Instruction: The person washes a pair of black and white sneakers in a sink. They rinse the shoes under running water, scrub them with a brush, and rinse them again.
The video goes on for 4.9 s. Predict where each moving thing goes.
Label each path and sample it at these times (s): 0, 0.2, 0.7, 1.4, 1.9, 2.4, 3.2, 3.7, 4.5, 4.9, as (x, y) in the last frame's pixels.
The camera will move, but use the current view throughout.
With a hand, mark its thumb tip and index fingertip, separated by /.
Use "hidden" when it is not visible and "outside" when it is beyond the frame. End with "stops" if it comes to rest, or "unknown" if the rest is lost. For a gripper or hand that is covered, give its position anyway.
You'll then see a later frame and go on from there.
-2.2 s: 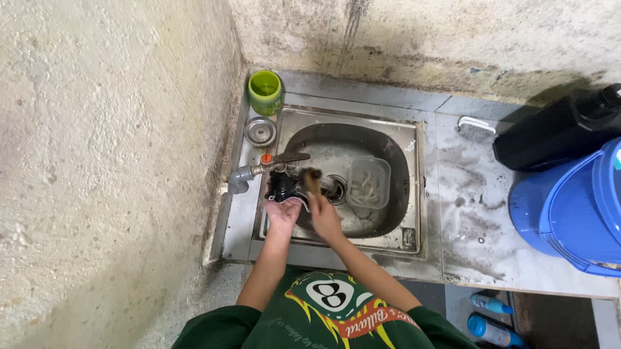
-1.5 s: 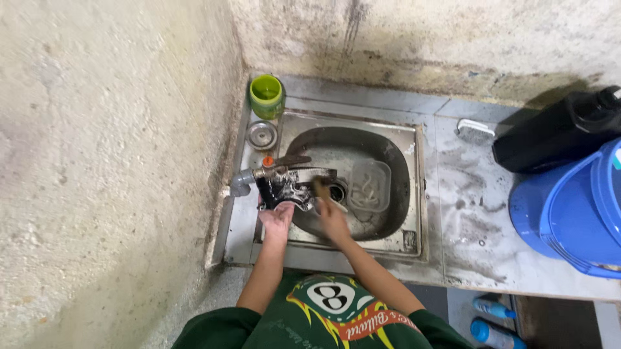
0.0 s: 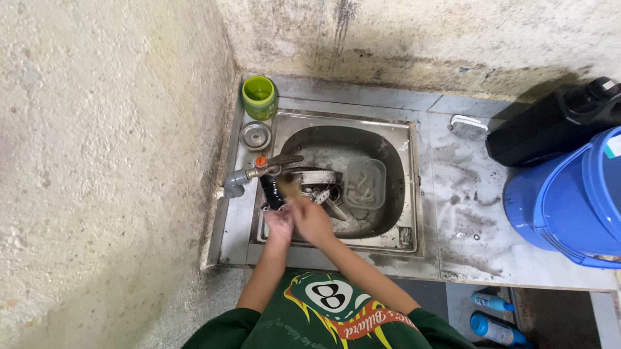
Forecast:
black and white sneaker: (297, 184) (293, 185) (292, 185) (291, 187) (298, 176) (301, 177) (299, 185) (288, 182) (286, 179) (285, 171)
wooden scrub brush: (289, 191) (311, 186) (326, 192) (326, 191) (313, 189) (303, 171) (300, 178) (295, 194) (306, 170) (301, 186)
left hand: (271, 189)/(284, 177) (261, 194)/(270, 180) (262, 188)/(270, 176) (268, 181)/(281, 173) (282, 171)/(296, 165) (285, 168)/(299, 166) (283, 171)/(296, 171) (270, 172)/(281, 171) (270, 167)/(282, 166) (266, 164)/(278, 162)
right hand: (298, 199)/(302, 201) (311, 196)/(316, 197) (315, 202)/(317, 209) (318, 201)/(320, 210) (310, 195)/(322, 196) (305, 189)/(320, 194) (303, 197)/(318, 198) (298, 201)/(312, 200) (306, 178)/(319, 177) (304, 193)/(315, 192)

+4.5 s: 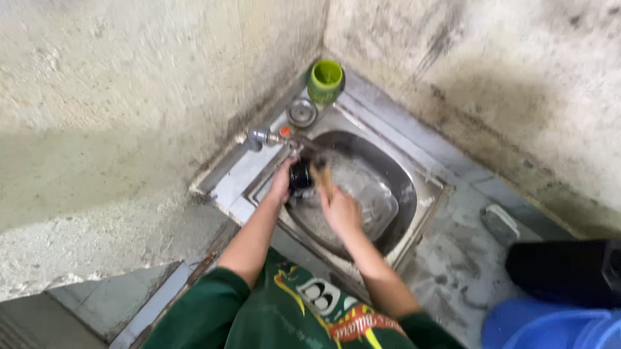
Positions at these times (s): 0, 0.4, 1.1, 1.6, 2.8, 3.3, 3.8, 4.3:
black and white sneaker: (303, 174) (306, 166) (319, 185) (291, 193) (291, 172) (288, 172) (290, 170) (288, 175)
wooden scrub brush: (322, 177) (310, 188) (354, 191) (316, 201) (293, 180) (305, 167) (282, 181) (321, 165)
left hand: (295, 156)/(306, 161) (294, 151)/(306, 155) (317, 176)/(323, 179) (296, 188)/(294, 190) (269, 178)/(260, 171) (265, 180)/(256, 177) stops
right hand: (318, 183)/(330, 190) (308, 195)/(319, 200) (349, 203)/(346, 214) (319, 209)/(322, 220) (296, 186)/(305, 191) (293, 183)/(301, 194) (296, 187)/(305, 181) (308, 173)/(316, 190)

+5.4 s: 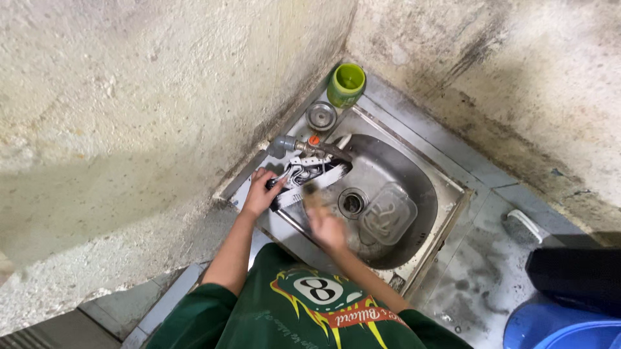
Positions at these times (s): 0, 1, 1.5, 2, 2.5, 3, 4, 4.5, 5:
black and white sneaker: (309, 175) (309, 175) (309, 177) (308, 178) (308, 176) (314, 179) (330, 175) (337, 188) (331, 185)
wooden scrub brush: (311, 198) (319, 186) (312, 192) (344, 176) (353, 179) (354, 187) (339, 190) (347, 185) (324, 176)
left hand: (283, 183)/(276, 180) (284, 184)/(276, 182) (285, 183)/(276, 181) (284, 185)/(276, 182) (283, 185)/(275, 183) (295, 185)/(286, 185) (316, 170)/(328, 167) (332, 180)/(335, 176) (317, 172)/(325, 172)
right hand: (316, 210)/(324, 216) (320, 201)/(325, 203) (326, 196)/(333, 199) (344, 183)/(349, 197) (354, 181)/(356, 189) (341, 194)/(339, 192) (338, 195)/(346, 204) (341, 192)/(354, 206) (321, 187)/(335, 199)

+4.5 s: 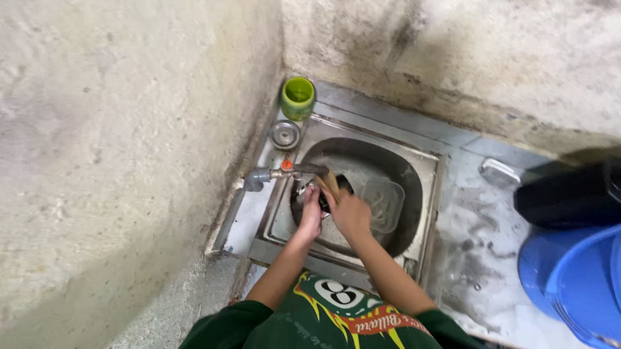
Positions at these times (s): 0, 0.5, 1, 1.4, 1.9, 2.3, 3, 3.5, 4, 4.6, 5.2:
black and white sneaker: (320, 191) (314, 190) (306, 196) (309, 190) (312, 194) (315, 196) (311, 203) (329, 196) (339, 195) (335, 201) (320, 193)
wooden scrub brush: (329, 185) (304, 185) (310, 183) (310, 186) (325, 191) (373, 210) (347, 195) (355, 190) (381, 181) (377, 180) (319, 197)
left hand: (313, 185)/(314, 180) (296, 183)/(304, 180) (294, 183)/(304, 179) (294, 180)/(303, 178) (297, 177)/(309, 177) (312, 190)/(315, 188) (295, 226)/(293, 214) (312, 175)/(315, 178) (314, 195)/(288, 185) (303, 190)/(310, 188) (299, 198)/(310, 192)
right hand: (326, 194)/(342, 202) (305, 196)/(322, 202) (310, 197)/(326, 202) (310, 200)/(325, 204) (325, 204)/(336, 208) (360, 215)/(359, 222) (331, 186)/(322, 189) (326, 211)/(352, 182) (353, 206)/(360, 180) (350, 200)/(350, 189) (324, 206)/(331, 208)

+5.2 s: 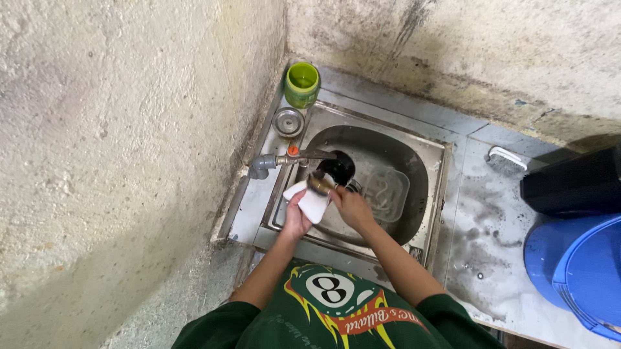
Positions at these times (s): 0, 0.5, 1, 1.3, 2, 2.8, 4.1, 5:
black and white sneaker: (324, 182) (326, 181) (327, 179) (328, 176) (331, 184) (339, 192) (301, 185) (302, 177)
wooden scrub brush: (323, 186) (319, 182) (324, 188) (322, 198) (342, 176) (386, 161) (340, 177) (310, 181)
left hand: (303, 187)/(314, 181) (298, 179)/(320, 177) (296, 180)/(317, 178) (296, 179)/(317, 177) (305, 178)/(323, 177) (312, 186)/(333, 183) (282, 187)/(294, 177) (278, 186)/(299, 177)
right hand: (329, 195)/(335, 197) (324, 187)/(336, 189) (330, 198)/(337, 196) (340, 199)/(346, 203) (337, 188)/(343, 193) (354, 176)/(375, 168) (336, 185)/(344, 190) (323, 185)/(331, 188)

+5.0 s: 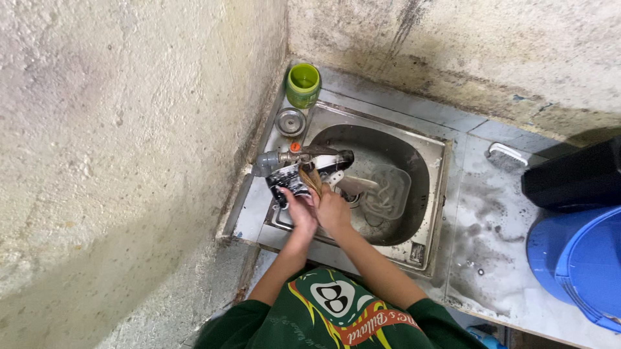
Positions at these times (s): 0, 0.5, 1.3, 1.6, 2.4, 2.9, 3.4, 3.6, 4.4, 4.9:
black and white sneaker: (304, 176) (306, 181) (324, 176) (335, 175) (368, 157) (359, 175) (335, 185) (329, 185) (411, 132) (400, 148)
wooden scrub brush: (311, 179) (328, 176) (485, 215) (494, 222) (500, 234) stops
clear plastic container: (386, 193) (386, 193) (386, 193) (386, 193) (387, 191) (385, 194) (383, 180) (393, 156) (340, 199) (321, 197)
white shoelace: (381, 199) (381, 199) (381, 199) (381, 199) (377, 194) (371, 210) (389, 184) (409, 169) (347, 214) hidden
left hand: (281, 185)/(301, 177) (280, 186)/(297, 178) (330, 173)/(329, 168) (342, 172)/(338, 170) (374, 172)/(374, 164) (366, 183)/(367, 176) (340, 193)/(340, 186) (337, 194)/(337, 186) (423, 144)/(422, 127) (413, 151)/(407, 137)
right hand: (324, 183)/(333, 187) (327, 188)/(335, 188) (471, 219)/(485, 228) (477, 230)/(510, 226) (358, 204)/(368, 181) (366, 216)/(368, 201) (395, 183)/(389, 177) (425, 172)/(411, 162) (344, 222)/(341, 210) (305, 211)/(304, 192)

